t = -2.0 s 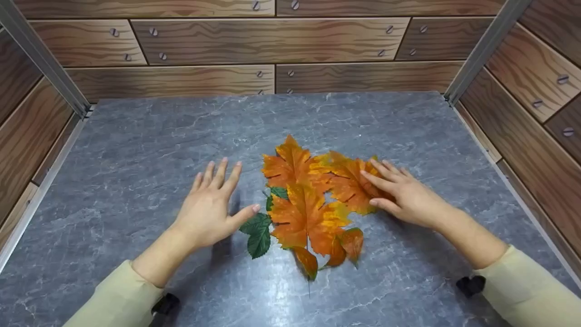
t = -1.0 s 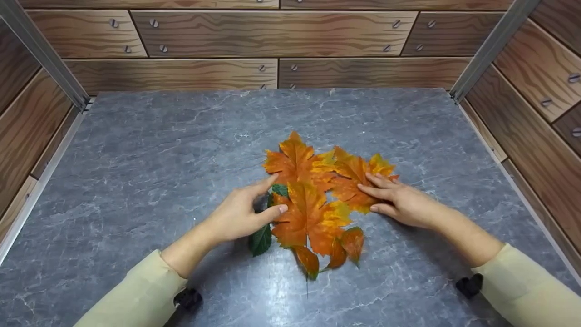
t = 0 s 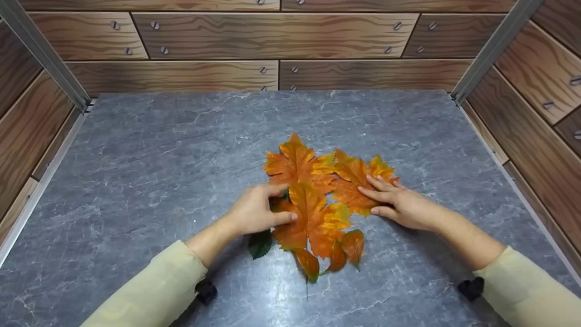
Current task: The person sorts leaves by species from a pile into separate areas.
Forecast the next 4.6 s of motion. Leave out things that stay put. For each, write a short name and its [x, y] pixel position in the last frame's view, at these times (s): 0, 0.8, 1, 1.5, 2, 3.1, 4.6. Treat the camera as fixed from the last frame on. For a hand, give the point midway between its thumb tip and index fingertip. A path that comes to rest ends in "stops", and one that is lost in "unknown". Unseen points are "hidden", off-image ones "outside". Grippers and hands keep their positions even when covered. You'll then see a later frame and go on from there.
large orange maple leaf: [310, 218] [314, 221] [314, 220] [311, 217] [308, 211] [304, 198] [298, 174]
left hand: [302, 202] [306, 210] [306, 210] [307, 205] [307, 195] [301, 191] [291, 169]

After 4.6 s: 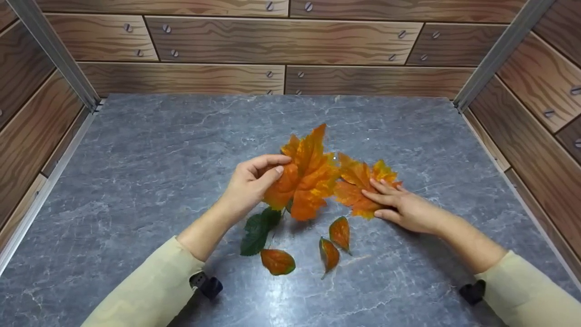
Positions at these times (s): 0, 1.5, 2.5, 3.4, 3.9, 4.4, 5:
large orange maple leaf: [304, 175] [175, 115] [159, 135] [173, 142] stops
left hand: [297, 170] [178, 126] [161, 142] [171, 146] [170, 145] [160, 150] [190, 130]

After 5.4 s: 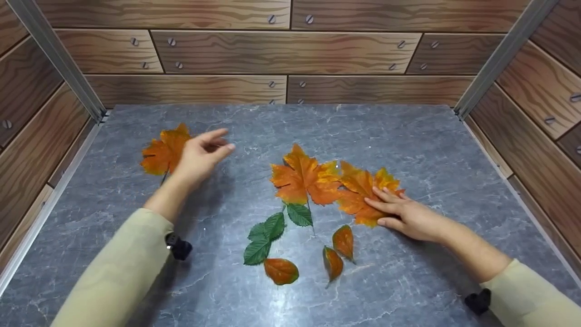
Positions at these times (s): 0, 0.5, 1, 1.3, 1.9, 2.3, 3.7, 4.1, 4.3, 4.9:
left hand: [241, 144] [282, 158] [294, 170] [292, 171] [296, 177] [297, 178] [299, 183] [298, 182] [299, 180] [299, 169]

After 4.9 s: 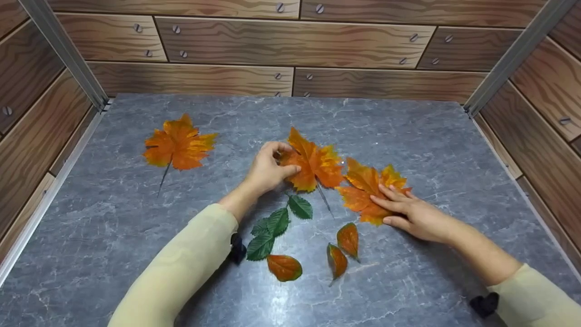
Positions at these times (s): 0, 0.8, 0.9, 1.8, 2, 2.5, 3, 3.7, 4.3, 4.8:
large orange maple leaf: [310, 163] [276, 129] [269, 121] [234, 144] [237, 146] stops
left hand: [304, 164] [278, 129] [270, 125] [231, 138] [232, 143] [233, 145] [230, 143] [244, 160] [252, 186] [252, 187]

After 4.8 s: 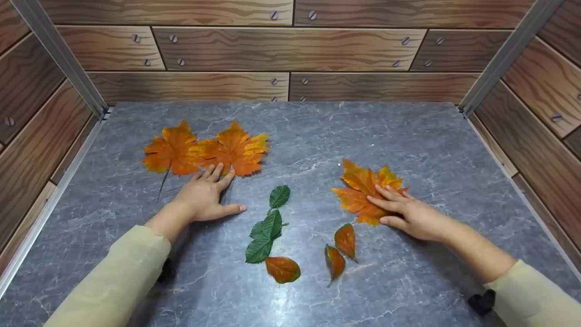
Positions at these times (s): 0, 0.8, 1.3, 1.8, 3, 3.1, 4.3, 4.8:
large orange maple leaf: [367, 192] [367, 192] [371, 193] [371, 194] [374, 170] [375, 158] [304, 138] [298, 151]
right hand: [379, 212] [391, 185] [387, 185] [384, 192] [389, 178] [388, 166] [322, 145] [314, 157]

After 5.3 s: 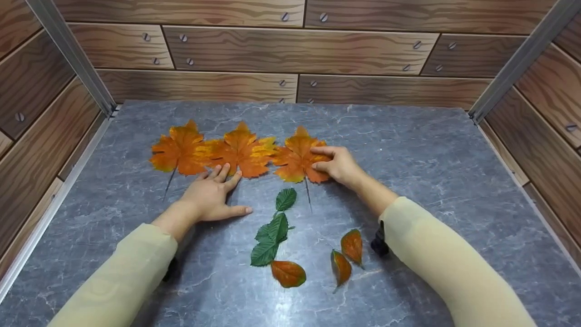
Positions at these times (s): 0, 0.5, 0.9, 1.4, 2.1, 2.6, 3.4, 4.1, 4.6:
small oval orange leaf: [351, 245] [351, 245] [351, 245] [351, 245] [351, 245] [351, 245] [351, 245] [352, 246] [360, 221]
right hand: [319, 163] [320, 163] [319, 164] [319, 163] [324, 164] [338, 166] [360, 201] [358, 235] [369, 218]

